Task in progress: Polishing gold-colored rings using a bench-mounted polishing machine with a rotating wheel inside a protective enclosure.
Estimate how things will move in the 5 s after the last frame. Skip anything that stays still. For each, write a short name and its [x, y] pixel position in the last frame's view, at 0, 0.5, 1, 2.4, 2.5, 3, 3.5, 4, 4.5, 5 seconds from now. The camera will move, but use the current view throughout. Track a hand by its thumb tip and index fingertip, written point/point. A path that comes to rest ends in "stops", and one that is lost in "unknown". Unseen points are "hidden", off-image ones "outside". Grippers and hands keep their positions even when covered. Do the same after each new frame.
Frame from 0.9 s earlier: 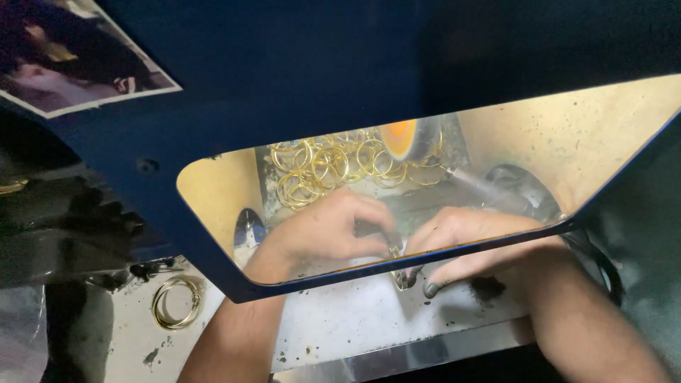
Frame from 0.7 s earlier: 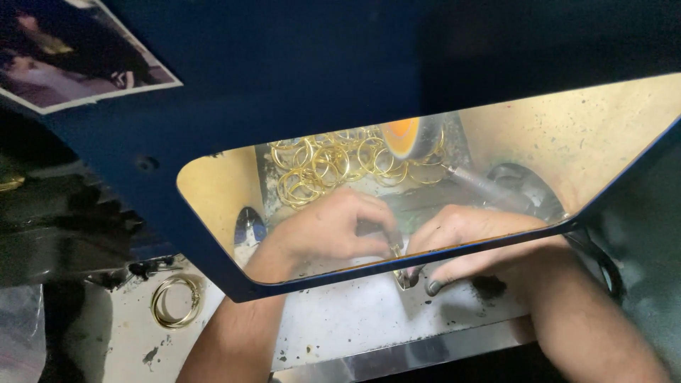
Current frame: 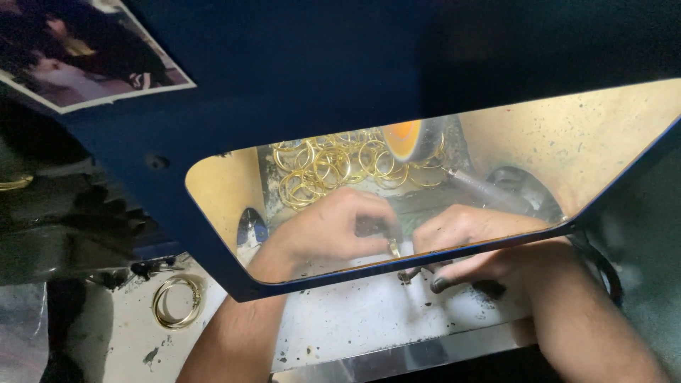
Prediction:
gold interlocked ring bangle: [399, 261] [406, 251] [399, 262] [410, 192] [409, 182] [406, 173] [405, 170] [406, 255] [403, 242] [402, 263]
left hand: [393, 246]/[397, 243] [396, 247]/[406, 199] [389, 244]/[410, 197] [395, 203]/[397, 197] [394, 190]/[396, 187] [388, 166]/[394, 164] [384, 162]/[387, 163] [396, 236]/[402, 236] [406, 247]/[420, 206] [398, 245]/[412, 196]
right hand: [437, 281]/[434, 280] [441, 281]/[411, 280] [435, 292]/[452, 289] [431, 193]/[413, 185] [429, 181]/[416, 170] [420, 161]/[408, 150] [419, 165]/[409, 161] [435, 283]/[426, 294] [435, 267]/[407, 259] [443, 294]/[467, 281]

